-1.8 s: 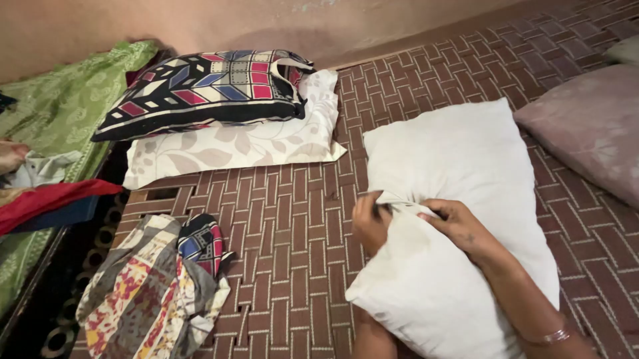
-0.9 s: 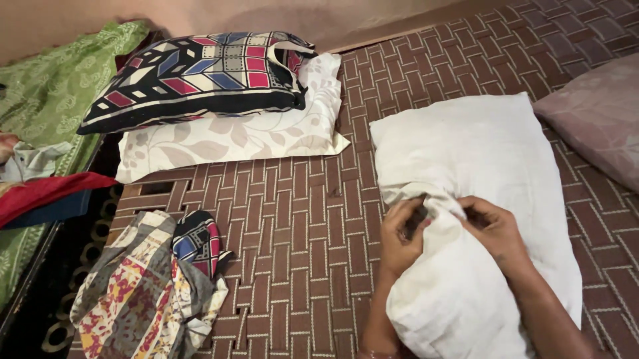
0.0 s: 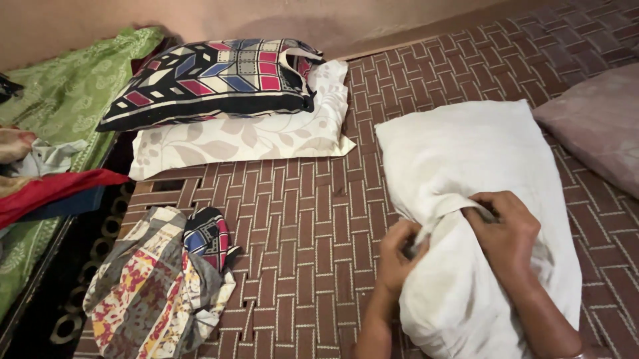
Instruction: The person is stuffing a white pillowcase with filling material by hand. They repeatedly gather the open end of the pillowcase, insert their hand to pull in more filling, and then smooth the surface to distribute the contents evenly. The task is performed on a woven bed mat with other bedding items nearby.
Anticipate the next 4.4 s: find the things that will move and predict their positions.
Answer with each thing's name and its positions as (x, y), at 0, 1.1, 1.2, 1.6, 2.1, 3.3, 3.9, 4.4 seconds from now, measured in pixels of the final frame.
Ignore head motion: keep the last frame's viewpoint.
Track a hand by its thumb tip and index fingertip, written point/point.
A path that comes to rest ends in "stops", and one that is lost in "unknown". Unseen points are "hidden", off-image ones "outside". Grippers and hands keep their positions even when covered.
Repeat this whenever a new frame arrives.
plain white pillow: (477, 224) (470, 242) (473, 239) (473, 241) (468, 239) (487, 259) (495, 255) (494, 256)
left hand: (428, 239)/(421, 237) (421, 237)/(424, 229) (421, 237)/(424, 228) (432, 250)/(430, 234) (409, 236)/(411, 237) (426, 270)/(412, 267) (461, 314)/(454, 302) (430, 292)/(420, 280)
right hand: (466, 207)/(475, 197) (429, 252)/(429, 232) (443, 241)/(445, 223) (448, 259)/(449, 243) (472, 284)/(470, 257) (526, 265)/(530, 254) (523, 269)/(531, 250) (522, 275)/(529, 255)

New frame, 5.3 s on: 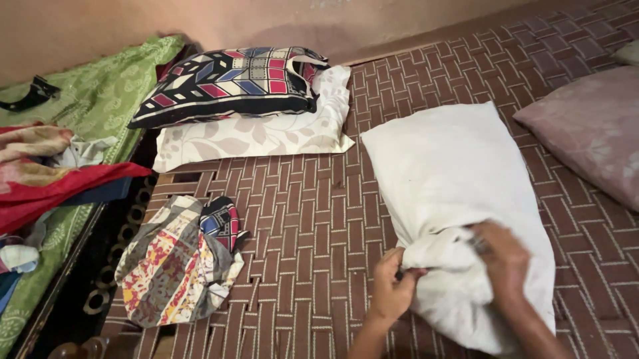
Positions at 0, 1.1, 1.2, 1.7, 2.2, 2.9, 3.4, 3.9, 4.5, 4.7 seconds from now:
plain white pillow: (464, 214) (484, 200) (481, 200) (467, 199) (455, 193) (434, 190) (449, 111) (449, 120) stops
left hand: (416, 269)/(418, 262) (396, 243)/(391, 234) (392, 247)/(383, 241) (423, 241)/(411, 224) (395, 179)/(394, 175) (342, 185)/(355, 186) (361, 185)/(367, 184) (343, 184)/(342, 177) (409, 178)/(397, 157) (449, 172)/(435, 141)
right hand: (470, 242)/(469, 226) (494, 215)/(497, 205) (497, 230)/(498, 222) (435, 243)/(434, 227) (429, 234)/(421, 229) (424, 145)/(437, 123) (459, 37)/(460, 10) (399, 153)/(406, 125) (458, 187)/(466, 167) (491, 194)/(510, 172)

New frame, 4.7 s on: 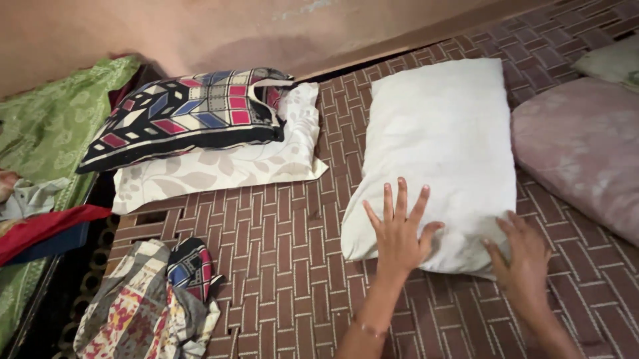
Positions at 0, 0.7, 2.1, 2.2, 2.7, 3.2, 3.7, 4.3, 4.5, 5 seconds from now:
plain white pillow: (435, 168) (447, 174) (440, 196) (443, 195) (439, 201) (437, 202) (441, 201) (439, 200) (437, 201) (445, 200)
left hand: (439, 224)/(422, 191) (480, 256)/(473, 235) (381, 221)/(384, 209) (386, 223)/(382, 216) (439, 252)/(437, 238) (428, 274)/(423, 260) (392, 246)/(391, 244) (423, 263)/(416, 249) (406, 260)/(404, 247) (461, 299)/(451, 285)
right hand: (483, 242)/(502, 219) (511, 251)/(509, 244) (478, 245)/(485, 225) (477, 251)/(494, 233) (451, 256)/(458, 234) (453, 302)/(454, 263) (478, 265)/(482, 251) (461, 278)/(466, 252) (467, 276)/(472, 257) (500, 260)/(507, 241)

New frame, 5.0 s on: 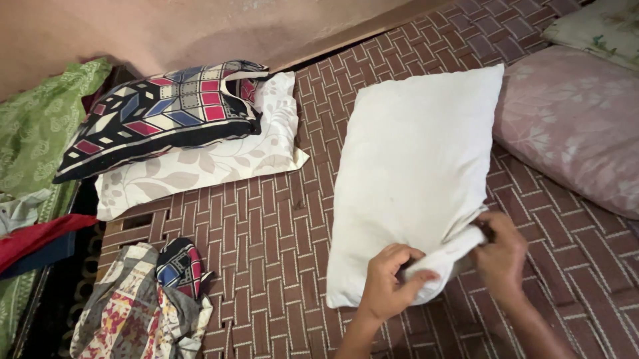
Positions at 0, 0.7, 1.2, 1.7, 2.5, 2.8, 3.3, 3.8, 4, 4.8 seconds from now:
left hand: (430, 275)/(420, 263) (397, 214)/(389, 214) (384, 219)/(388, 207) (416, 255)/(412, 237) (353, 219)/(351, 205) (388, 237)/(380, 232) (333, 217)/(329, 214) (381, 250)/(374, 238) (349, 220)/(344, 213) (366, 237)/(364, 222)
right hand: (470, 236)/(475, 217) (466, 251)/(461, 235) (458, 257)/(444, 248) (441, 257)/(437, 235) (440, 256)/(435, 248) (423, 268)/(422, 241) (422, 244)/(426, 240) (400, 255)/(401, 232) (410, 265)/(402, 250) (409, 279)/(403, 268)

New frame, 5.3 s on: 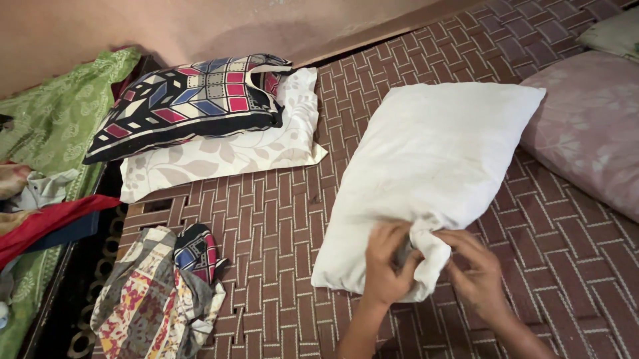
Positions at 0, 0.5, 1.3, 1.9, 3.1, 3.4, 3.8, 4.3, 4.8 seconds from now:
plain white pillow: (424, 182) (423, 184) (423, 185) (423, 186) (425, 197) (424, 194) (425, 182) (421, 187) (421, 188)
left hand: (418, 254)/(410, 230) (398, 236)/(401, 227) (416, 252)/(418, 244) (433, 265)/(435, 263) (467, 260)/(470, 237) (458, 249)/(465, 235) (410, 214)/(415, 204) (420, 228)/(426, 219) (435, 241)/(438, 232)
right hand: (446, 260)/(440, 241) (438, 249)/(439, 239) (437, 252)/(441, 237) (449, 240)/(455, 223) (492, 257)/(482, 253) (479, 252)/(471, 246) (482, 237)/(473, 232) (453, 231)/(465, 218) (456, 240)/(460, 224)

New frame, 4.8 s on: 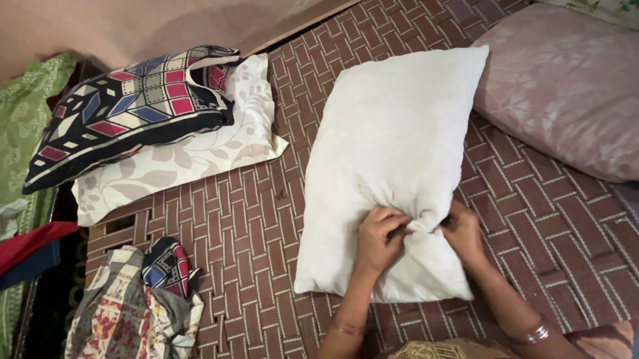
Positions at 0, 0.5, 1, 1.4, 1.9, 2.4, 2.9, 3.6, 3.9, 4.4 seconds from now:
plain white pillow: (387, 175) (389, 173) (386, 173) (389, 178) (383, 179) (381, 200) (385, 205) (385, 203) (387, 202) (391, 204)
left hand: (405, 229)/(406, 220) (417, 230)/(417, 216) (413, 232)/(406, 223) (412, 237)/(408, 230) (406, 241)/(402, 235) (405, 257)/(401, 252) (402, 265)/(402, 260) (407, 267)/(412, 258) (409, 268)/(414, 257) (413, 270)/(413, 276)
right hand: (429, 220)/(432, 204) (427, 236)/(424, 223) (426, 245)/(423, 226) (427, 252)/(429, 230) (423, 249)/(426, 229) (421, 271)/(423, 247) (450, 246)/(462, 237) (427, 262)/(431, 241) (429, 260)/(436, 240) (437, 253)/(448, 236)

